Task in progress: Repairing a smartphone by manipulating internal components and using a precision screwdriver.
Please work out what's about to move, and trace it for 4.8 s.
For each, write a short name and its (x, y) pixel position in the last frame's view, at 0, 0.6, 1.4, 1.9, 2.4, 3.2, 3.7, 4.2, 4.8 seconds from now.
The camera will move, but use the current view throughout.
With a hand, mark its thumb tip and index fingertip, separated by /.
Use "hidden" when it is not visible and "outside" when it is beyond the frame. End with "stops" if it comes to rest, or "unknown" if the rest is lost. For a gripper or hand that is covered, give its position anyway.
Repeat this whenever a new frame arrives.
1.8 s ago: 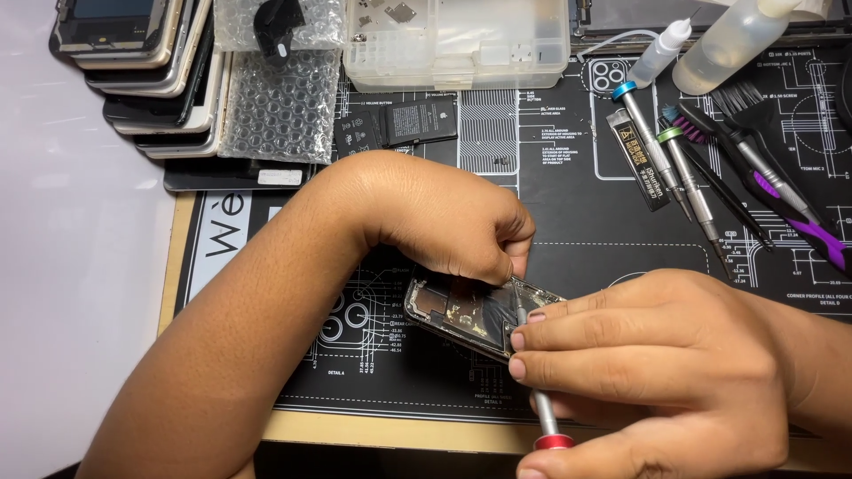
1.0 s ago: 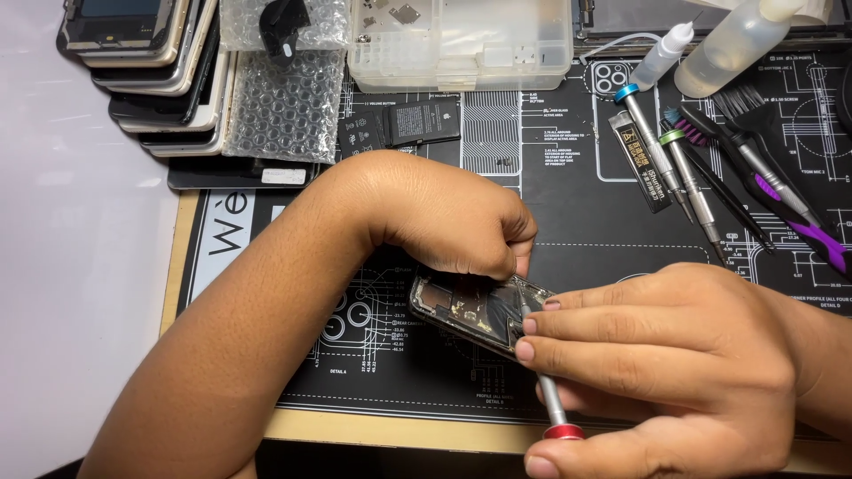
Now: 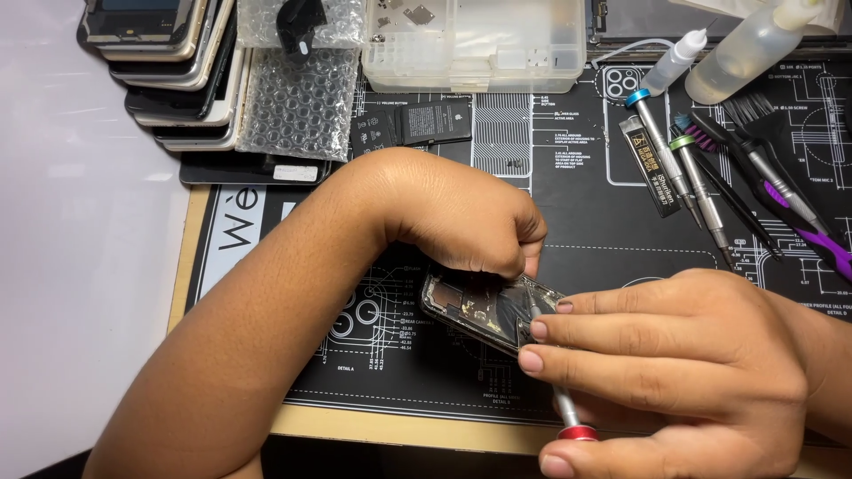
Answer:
opened smartphone chassis: (516, 325) (524, 325) (523, 325) (522, 325) (524, 326) (520, 321) (522, 325) (538, 332) (536, 333)
red-capped precision screwdriver: (562, 397) (553, 369) (561, 385) (552, 380) (555, 376) (559, 386) (568, 381) (645, 271) (663, 202)
left hand: (497, 267)/(513, 288) (494, 265)/(513, 289) (504, 268)/(510, 285) (502, 269)/(509, 286) (503, 266)/(509, 286) (522, 260)/(496, 284) (493, 268)/(502, 293) (492, 258)/(516, 259) (483, 257)/(512, 252)
right hand: (593, 444)/(545, 444) (557, 407)/(551, 437) (556, 440)/(551, 430) (562, 433)/(541, 438) (548, 429)/(551, 426) (543, 458)/(559, 374) (559, 450)/(562, 355) (659, 293)/(723, 296) (671, 211)/(757, 163)

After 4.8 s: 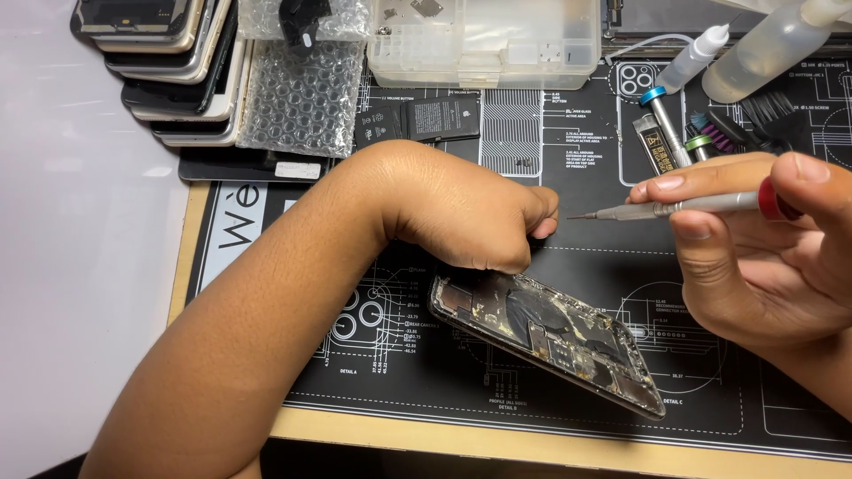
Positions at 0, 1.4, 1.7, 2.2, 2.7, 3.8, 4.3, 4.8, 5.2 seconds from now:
opened smartphone chassis: (547, 339) (542, 338) (539, 341) (538, 341) (540, 340) (535, 336) (536, 336) (536, 336) (526, 332)
red-capped precision screwdriver: (686, 206) (657, 314) (655, 314) (649, 324) (626, 353) (605, 371) (606, 368) (606, 372) (571, 386)
left hand: (493, 260)/(523, 255) (504, 268)/(513, 264) (506, 273)/(510, 264) (507, 270)/(510, 264) (504, 272)/(532, 270) (497, 267)/(536, 286) stops
right hand: (692, 215)/(793, 167) (652, 322)/(669, 327) (650, 323)/(642, 298) (656, 336)/(713, 365) (669, 395)/(630, 341) (642, 437)/(631, 433) (647, 428)/(640, 431) (643, 433)/(634, 430) (568, 407)/(575, 464)

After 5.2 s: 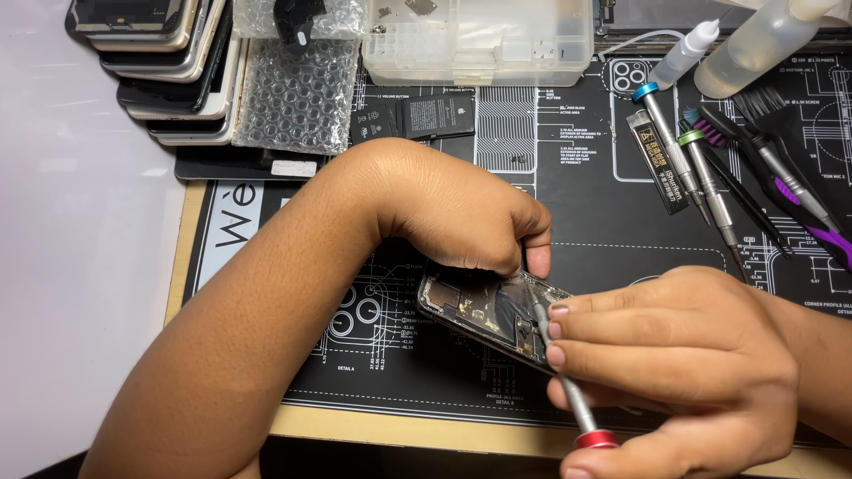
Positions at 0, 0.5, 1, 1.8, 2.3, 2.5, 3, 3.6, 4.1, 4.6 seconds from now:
opened smartphone chassis: (520, 327) (519, 327) (511, 326) (514, 329) (515, 329) (514, 332) (516, 332) (517, 336) (570, 291) (590, 281)
red-capped precision screwdriver: (564, 379) (559, 398) (543, 374) (534, 363) (537, 361) (536, 366) (538, 360) (565, 371) (737, 217) (705, 159)
left hand: (492, 262)/(533, 282) (491, 260)/(532, 281) (497, 267)/(531, 282) (505, 269)/(532, 284) (502, 269)/(532, 286) (499, 270)/(531, 288) (492, 264)/(530, 287) (485, 269)/(531, 290) (522, 232)/(558, 245) (537, 231)/(539, 236)
right hand: (562, 399)/(569, 456) (572, 434)/(545, 456) (596, 472)/(546, 459) (588, 461)/(537, 428) (559, 459)/(536, 424) (620, 458)/(537, 419) (594, 444)/(547, 411) (636, 449)/(573, 421) (730, 226)/outside (698, 163)/(801, 105)

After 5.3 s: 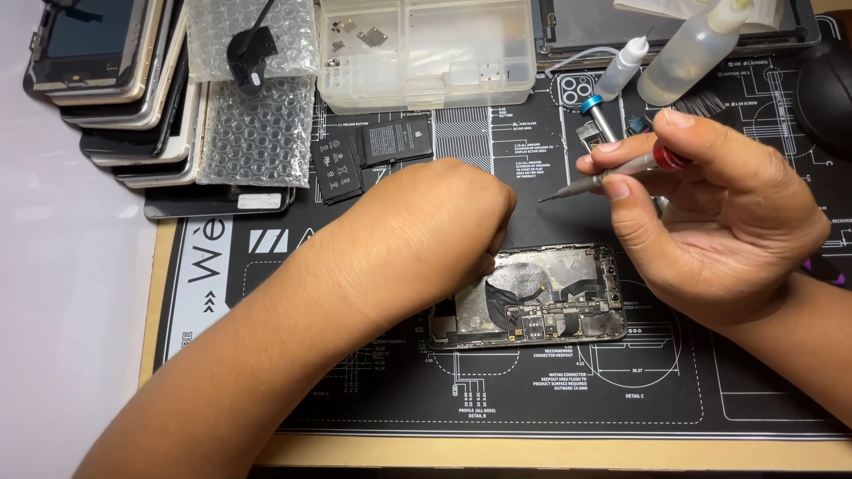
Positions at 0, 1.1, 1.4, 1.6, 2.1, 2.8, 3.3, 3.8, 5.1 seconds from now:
left hand: (461, 262)/(471, 257) (480, 276)/(489, 298) (465, 282)/(474, 274) (479, 257)/(489, 272) (480, 268)/(491, 284) (457, 279)/(474, 298) (452, 280)/(480, 288) (462, 197)/(481, 194) (545, 110)/(559, 84)
right hand: (610, 180)/(668, 122) (607, 186)/(655, 135) (607, 185)/(657, 131) (607, 185)/(657, 131) (606, 185)/(651, 132) (605, 184)/(651, 129) (600, 188)/(646, 133) (604, 183)/(652, 133) (618, 163)/(661, 107)

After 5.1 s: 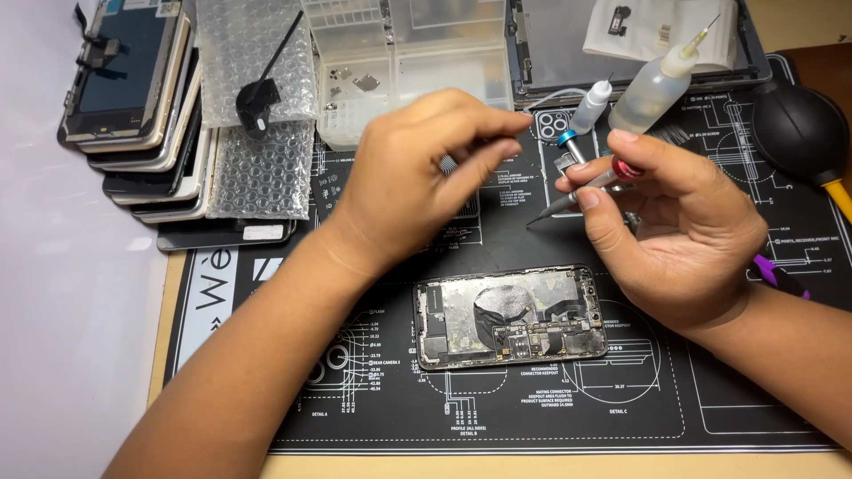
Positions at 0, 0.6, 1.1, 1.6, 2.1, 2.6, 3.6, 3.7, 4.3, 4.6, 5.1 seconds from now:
red-capped precision screwdriver: (584, 192) (578, 196) (581, 198) (580, 197) (581, 200) (580, 201) (572, 238) (570, 237) (569, 236) (569, 235) (559, 246)
left hand: (515, 148)/(526, 126) (421, 303)/(432, 291) (438, 276)/(465, 263) (418, 283)/(435, 296) (415, 286)/(431, 295) (443, 287)/(459, 276) (432, 284)/(449, 284) (434, 279)/(449, 279) (455, 253)/(440, 264) (455, 257)/(454, 267) (441, 272)/(454, 286)
right hand: (587, 191)/(618, 143) (583, 193)/(618, 147) (583, 197)/(620, 149) (585, 194)/(617, 148) (583, 199)/(619, 152) (583, 197)/(618, 154) (576, 241)/(614, 189) (574, 242)/(612, 188) (572, 239)/(603, 184) (571, 240)/(603, 184) (567, 255)/(596, 197)

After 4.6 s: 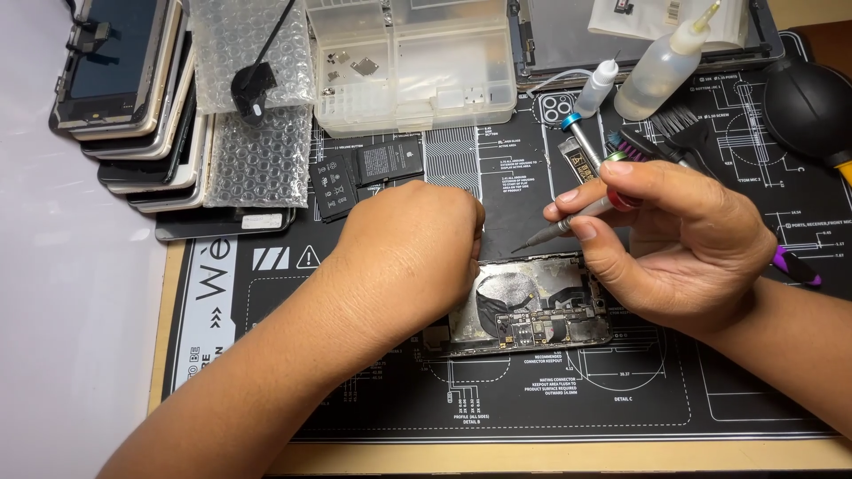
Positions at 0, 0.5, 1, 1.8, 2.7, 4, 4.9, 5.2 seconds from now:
opened smartphone chassis: (515, 306) (515, 306) (515, 306) (525, 315) (493, 315) (513, 332) (520, 338) (521, 339)
red-capped precision screwdriver: (574, 222) (564, 234) (561, 221) (621, 159) (586, 160) (586, 361) (590, 347) (590, 347)
left hand: (457, 247)/(456, 257) (443, 261)/(456, 276) (465, 244)/(458, 259) (468, 265)/(476, 264) (443, 255)/(460, 263) (471, 279)/(491, 294) (476, 282)/(496, 296) (481, 281)/(497, 292)
right hand: (576, 227)/(610, 168) (571, 242)/(602, 182) (578, 223)/(596, 156) (653, 138)/(694, 58) (598, 132)/(617, 76) (629, 395)/(622, 402) (633, 379)/(629, 377) (630, 374)/(594, 335)

